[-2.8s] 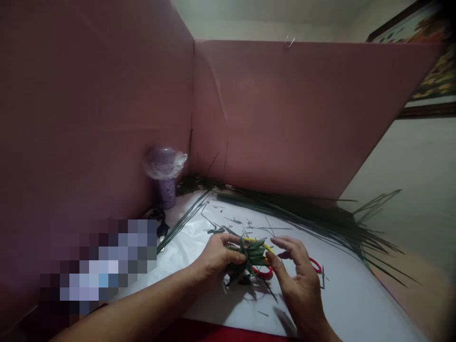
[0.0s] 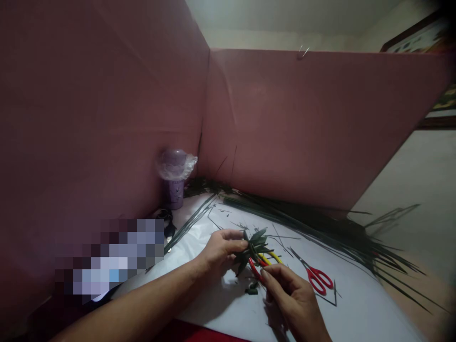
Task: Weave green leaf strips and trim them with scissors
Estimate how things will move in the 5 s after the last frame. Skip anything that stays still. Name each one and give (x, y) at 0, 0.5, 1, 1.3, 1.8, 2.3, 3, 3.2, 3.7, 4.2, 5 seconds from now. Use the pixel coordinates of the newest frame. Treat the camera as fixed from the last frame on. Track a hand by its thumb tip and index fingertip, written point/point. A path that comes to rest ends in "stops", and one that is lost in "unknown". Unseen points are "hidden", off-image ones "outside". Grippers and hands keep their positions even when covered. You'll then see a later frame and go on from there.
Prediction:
woven green leaf ornament: (252, 249) (263, 239) (237, 290) (216, 263) (215, 263) (211, 253) (209, 259) (211, 256) (214, 255) (216, 255) (208, 258)
left hand: (250, 242)/(244, 235) (222, 217)/(226, 213) (220, 230)/(229, 222) (212, 216)/(219, 210) (209, 211)/(216, 207) (209, 212)/(215, 207) (223, 229)/(225, 225) (222, 242)/(226, 240) (217, 247)/(223, 245) (215, 245)/(223, 247) (213, 217)/(217, 215)
right hand: (261, 271)/(262, 280) (276, 254)/(275, 262) (260, 285)/(267, 301) (232, 262)/(232, 270) (238, 266)/(229, 248) (229, 253)/(221, 255) (230, 273)/(222, 268) (227, 276)/(220, 268) (221, 283)/(212, 284) (226, 279)/(217, 280) (222, 290)/(211, 284)

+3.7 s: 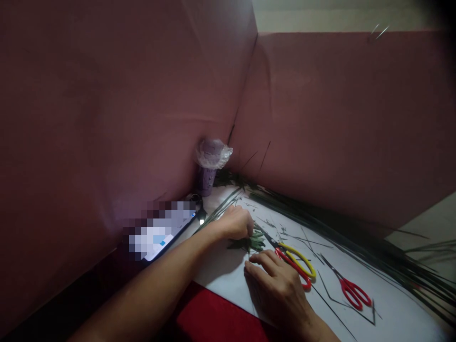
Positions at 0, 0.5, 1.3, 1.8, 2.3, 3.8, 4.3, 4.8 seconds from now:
woven green leaf ornament: (248, 242) (250, 242) (242, 243) (242, 243) (239, 251) (247, 248) (246, 240) (248, 237)
left hand: (246, 235)/(251, 235) (244, 234)/(252, 237) (244, 207)/(247, 206) (245, 211)/(245, 212) (241, 209)/(244, 208) (259, 248)/(261, 247) (253, 227)/(258, 231) (250, 228)/(255, 230)
right hand: (254, 268)/(245, 268) (260, 267)/(250, 265) (256, 275)/(247, 268) (255, 276)/(244, 270) (256, 282)/(243, 273) (269, 260)/(264, 245) (275, 249)/(271, 243) (278, 245)/(274, 243)

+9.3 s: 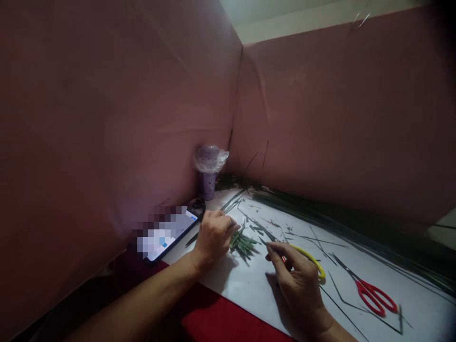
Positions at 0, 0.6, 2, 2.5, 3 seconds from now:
left hand: (237, 226)/(235, 229) (237, 227)/(236, 230) (237, 221)/(237, 228) (238, 222)/(237, 227) (237, 215)/(235, 219)

